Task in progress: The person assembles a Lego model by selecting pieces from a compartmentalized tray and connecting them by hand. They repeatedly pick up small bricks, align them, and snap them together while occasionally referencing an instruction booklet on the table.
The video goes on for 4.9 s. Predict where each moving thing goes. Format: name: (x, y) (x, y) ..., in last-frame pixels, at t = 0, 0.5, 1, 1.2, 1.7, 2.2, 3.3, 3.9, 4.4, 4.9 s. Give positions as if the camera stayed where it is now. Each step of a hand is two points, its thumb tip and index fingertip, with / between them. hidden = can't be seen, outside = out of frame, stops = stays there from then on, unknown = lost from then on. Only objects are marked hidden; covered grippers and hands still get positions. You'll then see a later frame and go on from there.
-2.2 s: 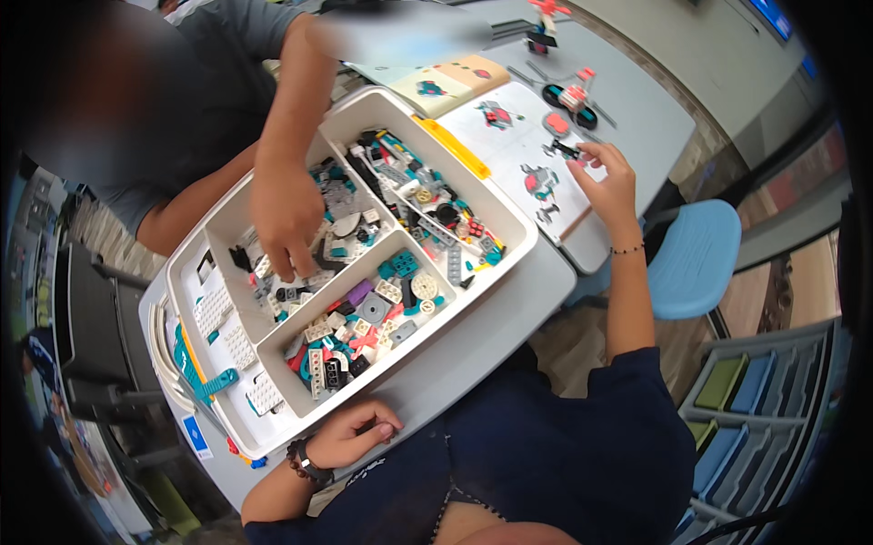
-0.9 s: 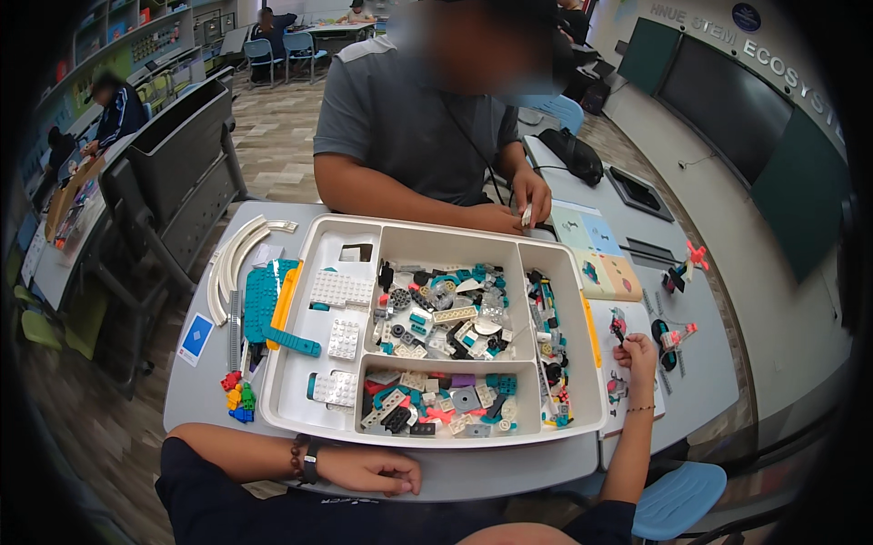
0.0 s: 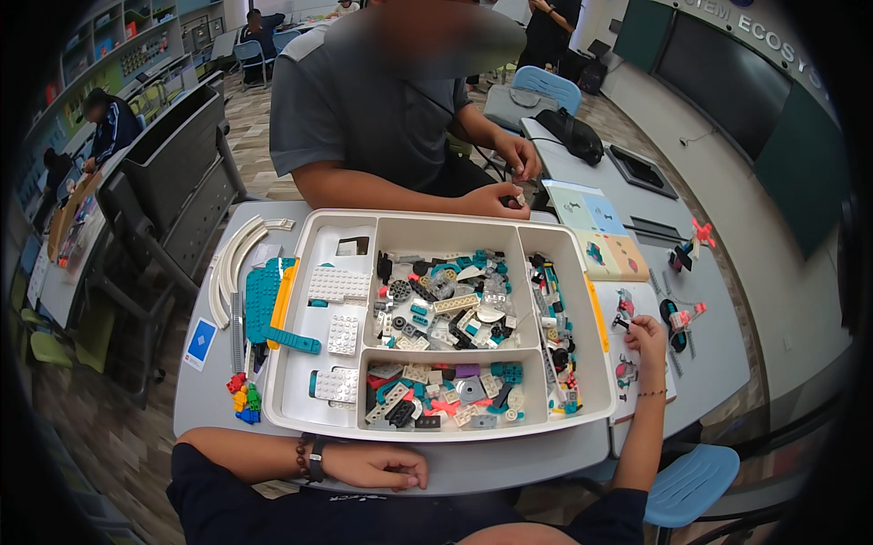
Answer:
black I-shaped Lego connector: (623, 323) (625, 324) (628, 319) (630, 316) (638, 316) (641, 319) (639, 281) (638, 283) (632, 264) (604, 249)
left hand: (415, 485)/(422, 491) (414, 486)/(420, 492) (418, 486)/(420, 493) (417, 484)/(419, 490) (397, 485)/(402, 487) (428, 486)/(431, 490) (420, 489)/(425, 495) stops
right hand: (633, 326)/(634, 322) (637, 325)/(632, 320) (631, 327)/(631, 319) (635, 325)/(634, 319) (632, 322)/(641, 317) (636, 327)/(644, 322) (644, 285)/(642, 279) (645, 286)/(641, 279) (643, 255)/(632, 244) (607, 232)/(600, 217)

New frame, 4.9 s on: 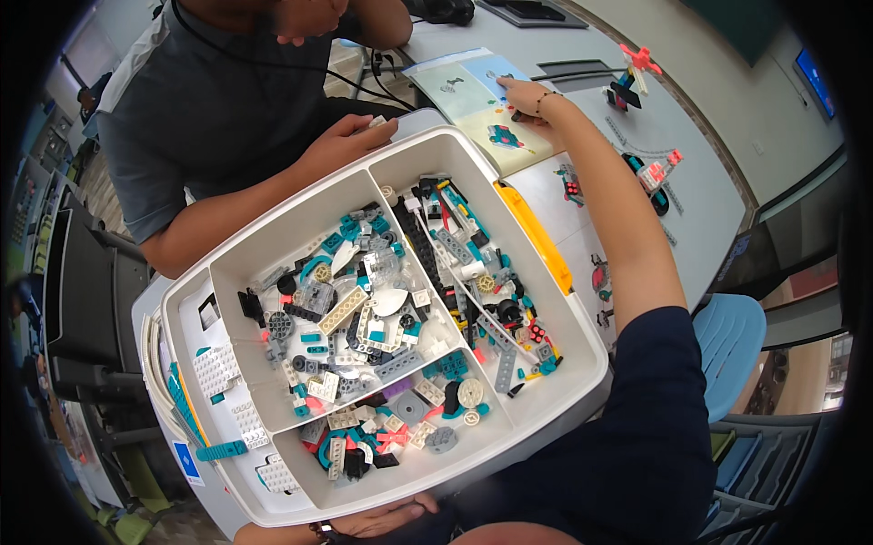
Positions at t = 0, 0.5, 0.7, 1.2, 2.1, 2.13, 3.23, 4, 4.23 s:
black I-shaped Lego connector: (520, 116) (526, 102) (529, 97) (536, 83) (544, 70) (542, 70) (547, 66) stops
left hand: (423, 513)/(436, 511) (421, 510)/(434, 509) (423, 510)/(434, 510) (428, 507)/(438, 503) (264, 384)/(254, 360) (270, 377)/(260, 355) (289, 393)/(286, 370) (291, 368)/(283, 359) (328, 436)/(335, 426)
right hand: (515, 95)/(499, 80) (511, 99)/(502, 81) (513, 99)/(510, 86) (534, 71)/(528, 69) (547, 69)/(544, 67) (548, 70)/(545, 68) (556, 66)/(553, 69) (556, 61)/(553, 63) (553, 61)/(549, 62)

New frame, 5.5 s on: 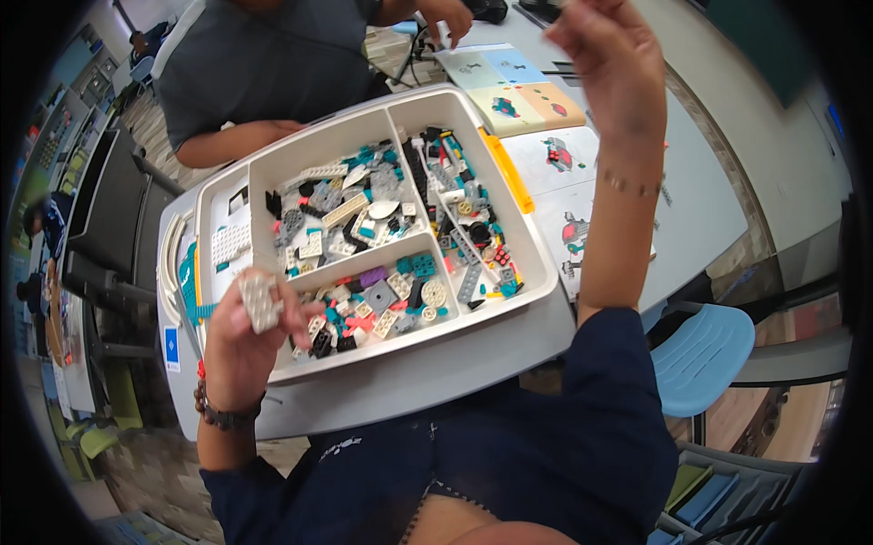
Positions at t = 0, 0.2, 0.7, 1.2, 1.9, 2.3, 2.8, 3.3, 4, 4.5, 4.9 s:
black I-shaped Lego connector: (456, 128) (377, 188) (346, 237) (346, 244) (350, 268) (352, 277) (357, 280) (355, 283) (362, 309) (357, 288) (335, 282)
white Lego brick with side pins: (259, 301) (267, 261) (302, 262) (311, 259) (315, 278) (314, 284) (317, 285) (312, 302) (321, 322) (315, 303) (315, 299)
left hand: (241, 305)/(278, 288) (249, 280)/(287, 238) (285, 284)/(311, 247) (295, 284)/(311, 247) (301, 304)/(329, 266) (295, 308)/(328, 270) (297, 314)/(327, 258) (288, 329)/(328, 244) (304, 366)/(327, 270) (298, 339)/(321, 252) (316, 337)/(290, 244)
right hand: (592, 14)/outside (396, 184)/(394, 151) (352, 247)/(353, 206) (349, 257)/(345, 211) (352, 290)/(354, 235) (355, 300)/(358, 247) (364, 301)/(366, 259) (362, 301)/(372, 250) (374, 325)/(377, 313) (360, 305)/(375, 271) (349, 298)/(356, 272)

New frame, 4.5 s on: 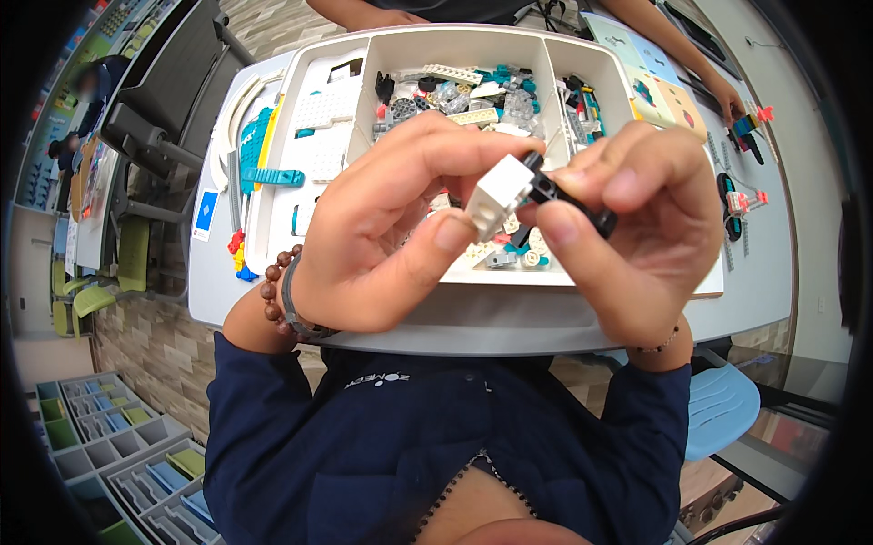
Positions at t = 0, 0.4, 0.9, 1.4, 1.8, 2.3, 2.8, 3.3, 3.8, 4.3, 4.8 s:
black I-shaped Lego connector: (565, 199) (543, 180) (523, 192) (504, 173) (492, 170) (468, 179) (484, 199) (473, 204) (457, 243) (471, 281) (462, 245)
white Lego brick with side pins: (499, 196) (492, 192) (413, 192) (446, 205) (407, 186) (450, 222) (465, 235) (467, 241) (449, 291) (456, 318) (420, 272)
left hand: (487, 234)/(504, 142) (475, 241)/(480, 114) (390, 204)/(384, 148) (416, 221)/(430, 171) (395, 228)/(392, 154) (417, 229)/(439, 198) (432, 230)/(457, 213) (431, 229)/(454, 228) (421, 269)/(429, 272) (434, 306)/(433, 302) (420, 245)/(408, 248)
right hand: (548, 220)/(611, 187) (539, 207)/(590, 180) (519, 222)/(553, 184) (488, 203)/(495, 149) (497, 212)/(500, 182) (483, 214)/(458, 155) (490, 229)/(481, 179) (484, 230)/(467, 180) (471, 268)/(469, 240) (483, 299)/(475, 275) (477, 278)/(474, 251)

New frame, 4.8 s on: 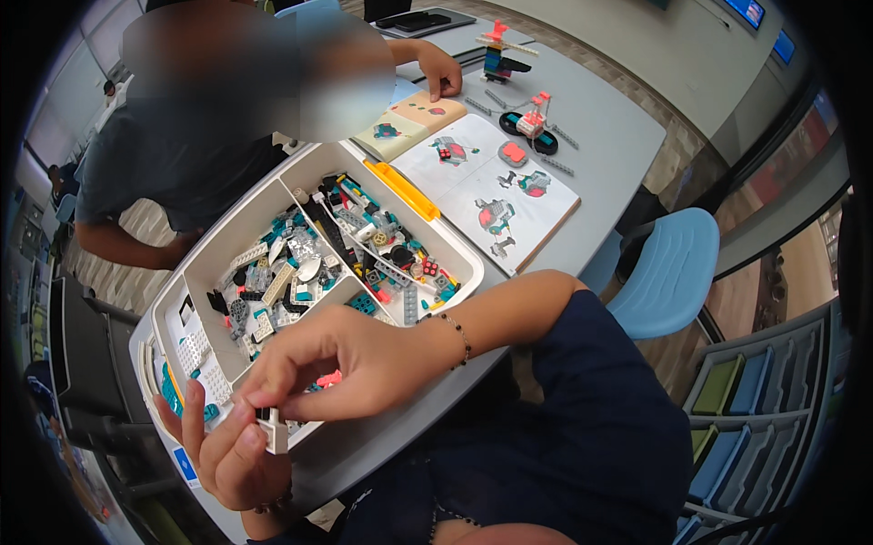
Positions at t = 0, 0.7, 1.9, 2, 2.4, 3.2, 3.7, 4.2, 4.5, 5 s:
black I-shaped Lego connector: (265, 411) hidden (285, 371) (290, 381) (279, 370) (284, 398) (235, 309) (241, 353) (241, 368) (250, 365)
white Lego brick with side pins: (274, 433) (276, 329) (251, 351) (268, 357) (284, 408) (268, 422) (201, 404) (205, 372) (208, 362) (224, 363)
left hand: (270, 416)/(249, 429) (289, 351)/(254, 313) (251, 372)/(236, 342) (250, 373)/(235, 351) (257, 404)/(249, 408) (268, 427)/(261, 445) (193, 402)/(177, 402) (212, 391)/(193, 350) (220, 386)/(191, 355) (231, 378)/(201, 364)
right hand: (290, 420)/(271, 410) (299, 334)/(283, 304) (277, 357)/(265, 334) (276, 358)/(261, 334) (299, 375)/(267, 371) (306, 395)/(264, 402) (278, 326)/(266, 276) (242, 351)/(219, 322) (242, 365)/(219, 335) (251, 368)/(232, 340)

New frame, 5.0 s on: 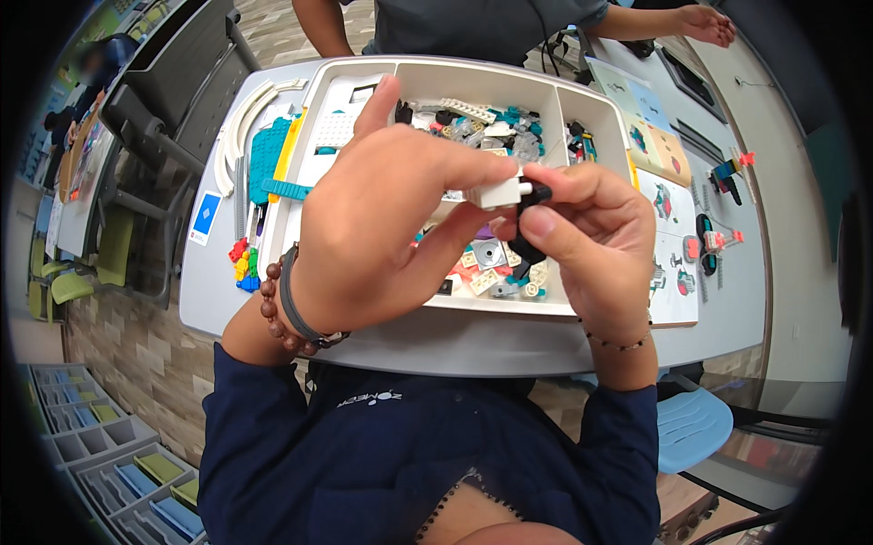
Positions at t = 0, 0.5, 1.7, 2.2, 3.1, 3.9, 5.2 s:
black I-shaped Lego connector: (531, 222) (531, 229) (706, 149) (699, 175) (688, 203) hidden (691, 203)
white Lego brick with side pins: (496, 191) (507, 210) (688, 142) (685, 170) (678, 204) hidden (685, 196)
left hand: (465, 205)/(494, 171) (437, 203)/(501, 186) (460, 361)/(492, 301) (432, 354)/(449, 349) (418, 352)/(441, 356) (276, 373)/(314, 347) (607, 134)/(606, 126)
right hand: (532, 226)/(527, 183) (530, 233)/(524, 198) (713, 154)/(708, 148) (694, 191)/(688, 200) (669, 224)/(674, 220) (644, 123)/(648, 108) (692, 202)/(692, 189)

